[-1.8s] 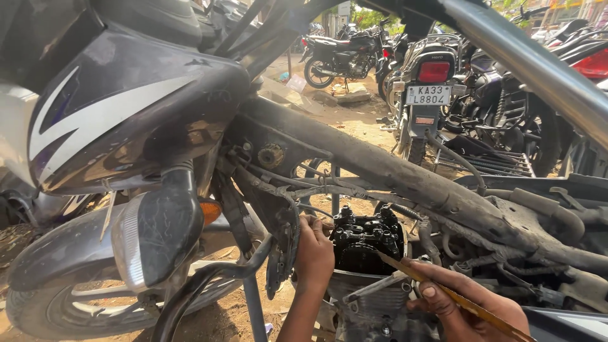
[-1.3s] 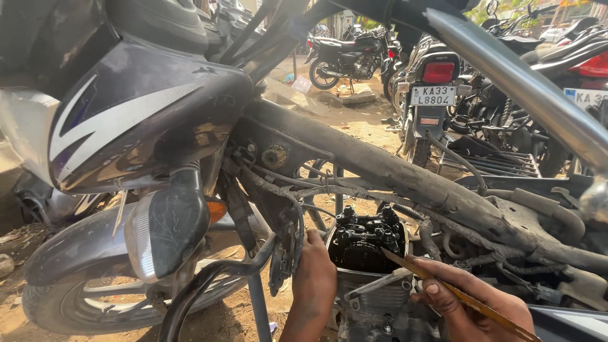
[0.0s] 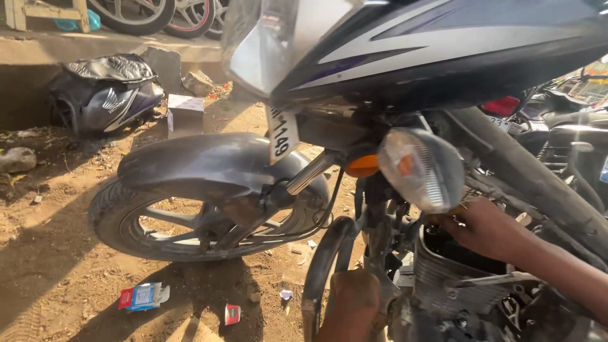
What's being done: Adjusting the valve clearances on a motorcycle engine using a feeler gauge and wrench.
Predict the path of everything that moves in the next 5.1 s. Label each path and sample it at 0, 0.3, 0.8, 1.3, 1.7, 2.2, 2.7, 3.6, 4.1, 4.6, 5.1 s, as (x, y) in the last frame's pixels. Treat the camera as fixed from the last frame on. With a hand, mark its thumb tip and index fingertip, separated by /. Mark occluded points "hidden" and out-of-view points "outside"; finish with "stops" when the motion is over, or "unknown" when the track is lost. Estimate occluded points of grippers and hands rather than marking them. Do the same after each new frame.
yellow hacksaw blade scraper: (458, 209) (439, 212) (432, 208) (427, 205) (427, 209) (429, 215) (427, 213) (600, 265) (581, 244) (559, 238) (557, 240)
left hand: (369, 291)/(368, 293) (369, 294)/(366, 294) (378, 269)/(372, 270) (394, 226)/(394, 207) (393, 237)/(390, 208) (394, 236)/(390, 206) (392, 237)/(391, 209) (488, 295)/(475, 258) (494, 330)/(479, 306) (500, 330)/(498, 326) (504, 330)/(502, 323)
right hand: (444, 218)/(433, 211) (434, 223)/(424, 207) (432, 216)/(422, 204) (425, 218)/(418, 207) (424, 224)/(412, 213) (425, 226)/(414, 216) (427, 224)/(415, 220) (582, 256)/(571, 245) (568, 246)/(564, 254) (543, 253)/(545, 246) (542, 253)/(541, 246)

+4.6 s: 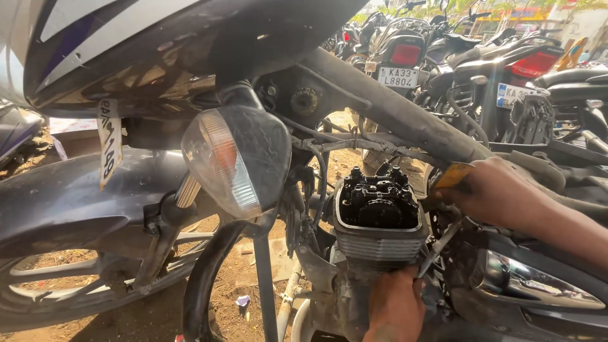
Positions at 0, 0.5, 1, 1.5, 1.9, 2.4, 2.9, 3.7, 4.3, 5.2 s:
yellow hacksaw blade scraper: (448, 181) (449, 183) (460, 210) (454, 209) (454, 204) (455, 210) (453, 202) (438, 191) (462, 203) (459, 328)
left hand: (421, 283)/(419, 279) (423, 283)/(422, 276) (422, 283)/(421, 276) (421, 285)/(421, 279) (420, 283)/(420, 273) (421, 285)/(421, 274) (421, 283)/(421, 271) (418, 285)/(417, 273) (418, 285)/(419, 275) (434, 285)/(423, 290)
right hand: (438, 200)/(440, 192) (439, 200)/(438, 193) (451, 221)/(434, 208) (440, 224)/(424, 212) (445, 219)/(428, 214) (446, 218)/(425, 203) (444, 213)/(425, 197) (432, 208)/(423, 194) (452, 216)/(437, 194) outside/(458, 337)

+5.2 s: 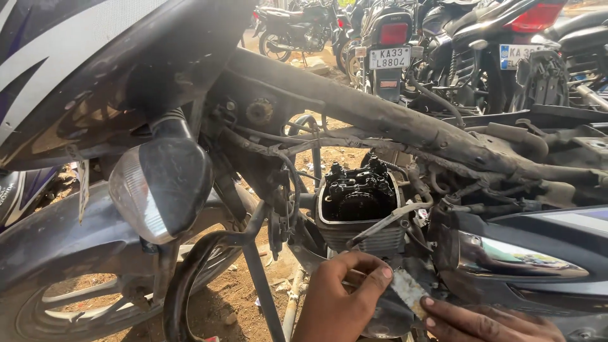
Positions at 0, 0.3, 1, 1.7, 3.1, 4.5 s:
yellow hacksaw blade scraper: (423, 308) (418, 310) (507, 261) (429, 141) (417, 162) (420, 164)
left hand: (384, 270)/(382, 276) (380, 269)/(377, 276) (336, 300)/(326, 277) (388, 297)/(380, 264) (403, 282)/(404, 281) (404, 278)/(406, 276)
right hand: (448, 341)/(431, 315) (443, 335)/(435, 307) (471, 276)/(464, 260) (421, 157)/(430, 151) (410, 176)/(411, 169) (415, 180)/(416, 172)

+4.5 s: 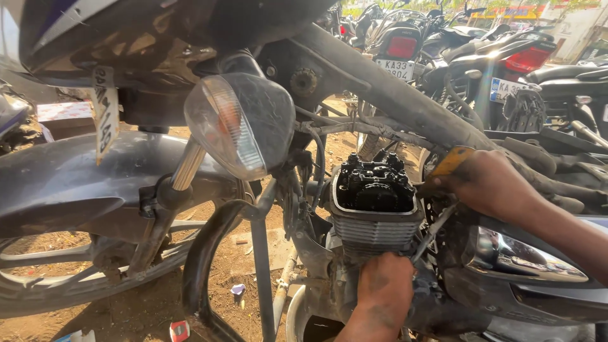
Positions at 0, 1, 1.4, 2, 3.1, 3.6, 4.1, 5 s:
right hand: (439, 183)/(439, 176) (434, 193)/(437, 184) (432, 194)/(435, 187) (432, 198)/(436, 190) (434, 202)/(436, 193) (435, 202)/(437, 196) (431, 201)/(422, 192) (426, 205)/(420, 194)

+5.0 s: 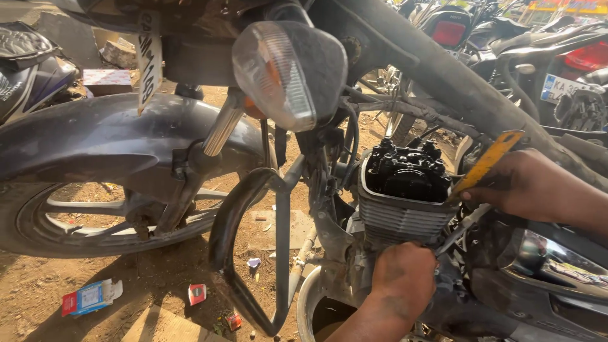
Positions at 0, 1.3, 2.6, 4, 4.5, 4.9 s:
yellow hacksaw blade scraper: (485, 165) (489, 189) (508, 176) (482, 175) (475, 180) (469, 177)
left hand: (432, 272)/(426, 271) (427, 272)/(427, 270) (426, 275)/(425, 272) (429, 273)/(428, 271) (428, 273)/(426, 273) (445, 290)/(425, 259)
right hand: (462, 199)/(456, 188) (468, 212)/(460, 201) (503, 178)/(508, 180) (479, 177)/(480, 184) (463, 177)/(467, 185) (453, 174)/(460, 183)

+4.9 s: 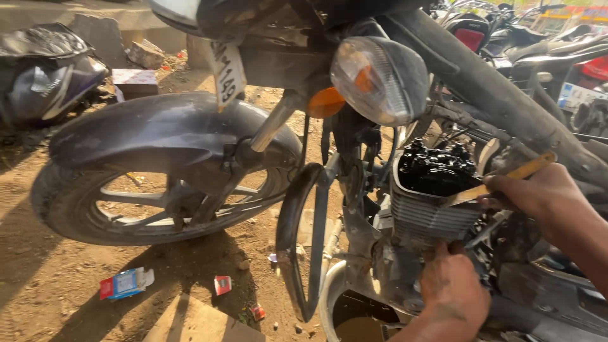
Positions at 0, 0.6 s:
yellow hacksaw blade scraper: (499, 181) (450, 173)
left hand: (474, 287)/(453, 258) (487, 308)/(443, 243)
right hand: (483, 177)/(490, 187) (447, 172)/(452, 182)

